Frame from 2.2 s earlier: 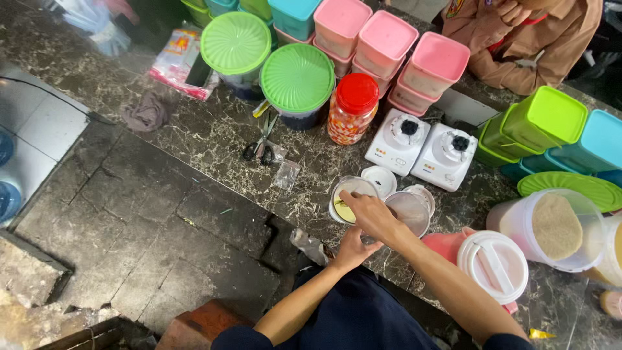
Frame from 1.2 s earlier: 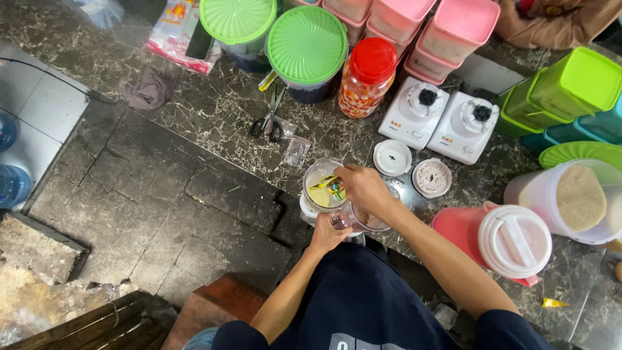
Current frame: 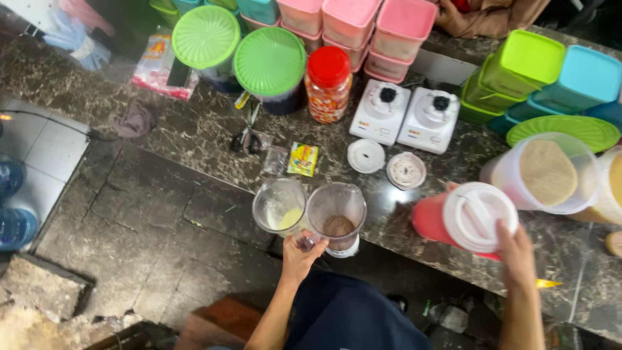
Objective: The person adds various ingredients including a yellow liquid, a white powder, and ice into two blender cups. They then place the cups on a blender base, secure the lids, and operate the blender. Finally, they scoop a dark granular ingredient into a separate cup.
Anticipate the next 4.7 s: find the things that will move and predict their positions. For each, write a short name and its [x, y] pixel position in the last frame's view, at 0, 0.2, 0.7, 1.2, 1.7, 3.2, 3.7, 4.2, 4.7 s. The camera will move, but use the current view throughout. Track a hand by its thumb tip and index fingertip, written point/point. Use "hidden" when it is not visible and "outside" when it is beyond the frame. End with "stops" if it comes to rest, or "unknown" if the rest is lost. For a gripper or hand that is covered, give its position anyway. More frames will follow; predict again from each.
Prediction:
clear blender cup with yellow powder: [282, 207] [319, 235] [453, 294] [486, 234] [480, 238] [491, 235] [486, 232] [479, 229] [483, 221]
clear blender cup with brown powder: [336, 214] [379, 234] [524, 305] [540, 253] [529, 249] [538, 241] [533, 239] [526, 237] [529, 227]
pink pitcher with white lid: [468, 219] [458, 207] [448, 201] stops
red measuring scoop: hidden hidden [574, 191] [574, 191] [528, 187] [527, 163] [524, 166] [537, 160] [574, 183]
left hand: [325, 241]/[320, 246] [369, 266]/[362, 270] [497, 339]/[488, 333] [513, 279]/[503, 271] [508, 272]/[499, 264] [518, 265]/[508, 257] [512, 262]/[503, 253] [505, 259]/[497, 251] [510, 251]/[505, 250]
right hand: [501, 220]/[495, 216] [483, 219]/[478, 214] [533, 214]/[535, 204] [603, 200]/[605, 191] [512, 190]/[518, 188] [529, 174]/[521, 172] [534, 162]/[527, 161] [556, 156]/[550, 153] [604, 189]/[595, 185]

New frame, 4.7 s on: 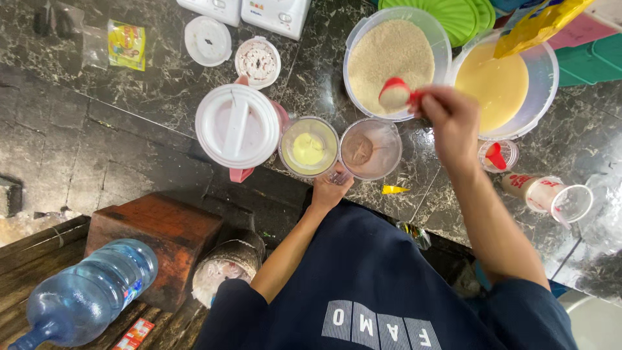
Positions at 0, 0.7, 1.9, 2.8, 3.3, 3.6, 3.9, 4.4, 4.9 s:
clear blender cup with yellow powder: [309, 147] [311, 155] [306, 147] [320, 172] [368, 210] [375, 196] [381, 208] [415, 170] [429, 158]
clear blender cup with brown powder: [369, 149] [370, 156] [365, 145] [380, 167] [464, 191] [440, 190] [450, 207] [475, 194] [497, 170]
red measuring scoop: [398, 94] [366, 93] [398, 82] [382, 59] stops
red measuring scoop: [496, 156] [496, 156] [496, 156] [496, 156] [496, 156] [496, 156] [490, 137] [525, 155] [553, 171]
left hand: [352, 176]/[346, 175] [352, 182]/[345, 178] [350, 176]/[344, 172] [367, 198]/[361, 203] [440, 230]/[433, 223] [424, 222]/[420, 224] [428, 240]/[420, 238] [440, 218]/[431, 214] [469, 201]/[460, 200]
right hand: [426, 100]/[417, 96] [377, 95]/[370, 90] [419, 94]/[411, 90] [451, 216]/[457, 216] [485, 267]/[481, 259] [508, 206]/[507, 199] [485, 148]/[499, 141] [530, 167]/[527, 161] [578, 175]/[578, 166]

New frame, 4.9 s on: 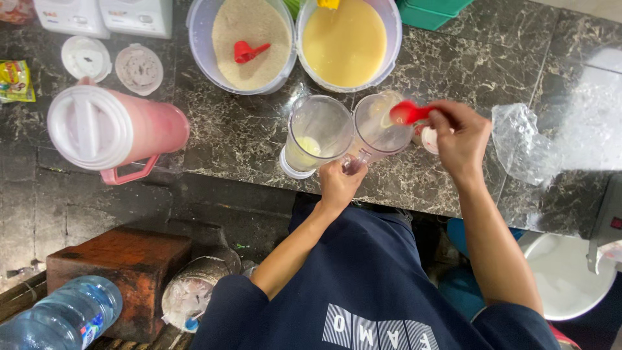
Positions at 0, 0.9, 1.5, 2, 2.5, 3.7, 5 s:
clear blender cup with yellow powder: [316, 134] [276, 134] [273, 130] [264, 146] [293, 113] [337, 115] [336, 110]
clear blender cup with brown powder: [380, 128] [334, 107] [332, 102] [319, 121] [361, 98] [386, 156] [384, 151]
red measuring scoop: [408, 113] [351, 69] [346, 49] [349, 61] [373, 58] [353, 83] [352, 61]
left hand: [365, 165]/[357, 166] [332, 145]/[325, 150] [329, 141]/[323, 145] [317, 157]/[312, 161] [348, 137]/[341, 138] [352, 172]/[344, 168] [349, 163]/[343, 160]
right hand: [436, 111]/[432, 102] [376, 52]/[367, 49] [370, 42]/[362, 34] [369, 41]/[361, 41] [409, 85]/[388, 64] [386, 78]/[373, 66] [385, 68]/[364, 55]

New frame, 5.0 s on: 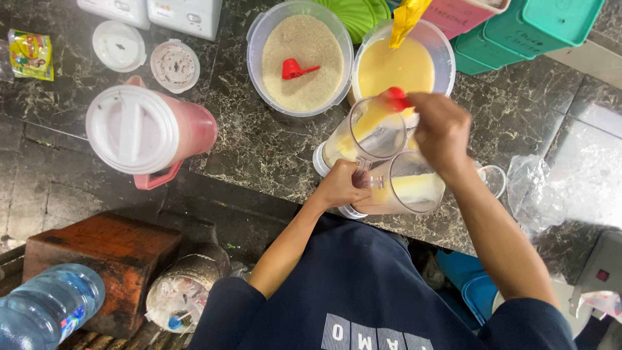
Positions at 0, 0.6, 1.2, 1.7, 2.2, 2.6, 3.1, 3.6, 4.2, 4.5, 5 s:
clear blender cup with yellow powder: [363, 136] [344, 142] [343, 144] [355, 136] [377, 142] [328, 140] [325, 190] [443, 267] [405, 272] [383, 267] [366, 282]
clear blender cup with brown powder: [403, 184] [384, 187] [385, 186] [395, 184] [410, 206] [363, 198] [357, 222] [434, 286] [409, 287] [394, 285] [390, 297]
red measuring scoop: [396, 99] [385, 103] [384, 97] [387, 119] [436, 126] [417, 138] [389, 138] hidden hidden hidden hidden
white plastic ice scoop: hidden hidden hidden hidden hidden hidden hidden [471, 251] [468, 216] [490, 221] [584, 320]
left hand: [367, 190]/[361, 186] [353, 194]/[346, 190] [354, 197]/[347, 193] [361, 190]/[354, 185] [368, 207]/[362, 200] [325, 202]/[319, 199] [332, 246]/[331, 241] [427, 300]/[429, 291] [403, 304]/[405, 294] [387, 302]/[390, 293] [378, 318]/[377, 317]
right hand: [424, 110]/[407, 96] [412, 91]/[405, 87] [395, 93]/[386, 86] [421, 111]/[413, 102] [480, 139]/[459, 132] [439, 133]/[440, 124] [490, 279]/[493, 276] [475, 335]/[475, 335] [453, 227]/[456, 227] [472, 236]/[474, 233] [548, 305]/[551, 305]

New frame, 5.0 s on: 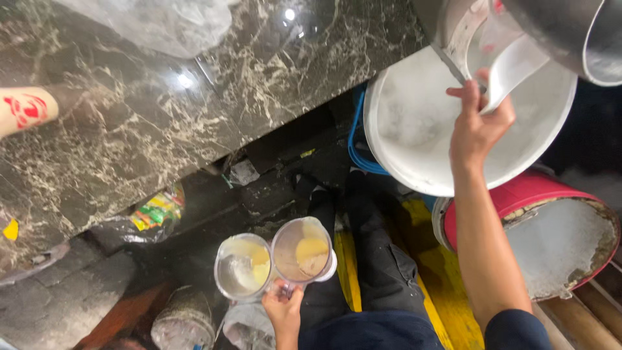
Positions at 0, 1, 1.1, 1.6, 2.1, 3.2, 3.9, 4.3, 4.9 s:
clear blender cup with yellow powder: [244, 266] [293, 222] [293, 219] [313, 201] [326, 205] [368, 179] [333, 216] [333, 213] [384, 181]
clear blender cup with brown powder: [303, 251] [351, 204] [352, 202] [377, 201] [389, 208] [426, 207] [394, 228] [393, 221] [437, 216]
white plastic ice scoop: [513, 66] [482, 67] [516, 28] hidden hidden [440, 144] [413, 120] [404, 112] [437, 166]
left hand: [298, 287]/[292, 288] [352, 238]/[346, 237] [350, 235]/[344, 231] [365, 228]/[356, 224] [367, 233]/[358, 228] [391, 224]/[387, 215] [369, 257]/[363, 253] [369, 249]/[362, 245] [407, 231]/[408, 214]
right hand: [468, 91]/[473, 85] [491, 96]/[499, 91] [507, 66]/[511, 54] [427, 53]/[429, 52] [417, 45]/[413, 39] [459, 162]/[454, 153] [411, 74]/[408, 72] [421, 113]/[418, 111] [460, 188]/[458, 179]

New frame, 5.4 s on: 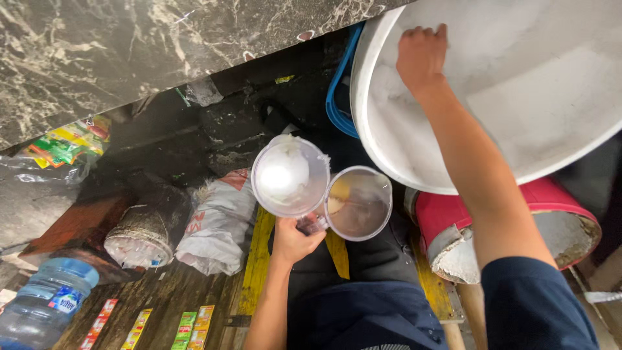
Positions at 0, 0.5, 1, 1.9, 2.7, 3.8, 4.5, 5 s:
clear blender cup with yellow powder: [290, 175] [294, 173] [328, 172] [258, 187] [290, 177] [250, 196] [253, 209] [252, 201]
clear blender cup with brown powder: [357, 202] [362, 198] [393, 215] [329, 184] [380, 178] [329, 189] [326, 205] [326, 192]
white plastic ice scoop: [426, 107] [429, 75] [406, 167] [420, 109] [472, 90] [401, 82] [408, 103] [413, 118]
left hand: [324, 229]/[315, 222] [326, 226]/[320, 222] [354, 229]/[351, 210] [314, 221]/[302, 218] [356, 208]/[339, 209] [316, 225]/[304, 223] [313, 232]/[299, 230] [314, 231]/[302, 230]
right hand: [411, 52]/[411, 46] [453, 106]/[457, 98] [436, 197]/[435, 194] [449, 117]/[442, 108] [494, 141]/[500, 126] [442, 87]/[439, 83] [417, 51]/[411, 43] [451, 137]/[440, 124]

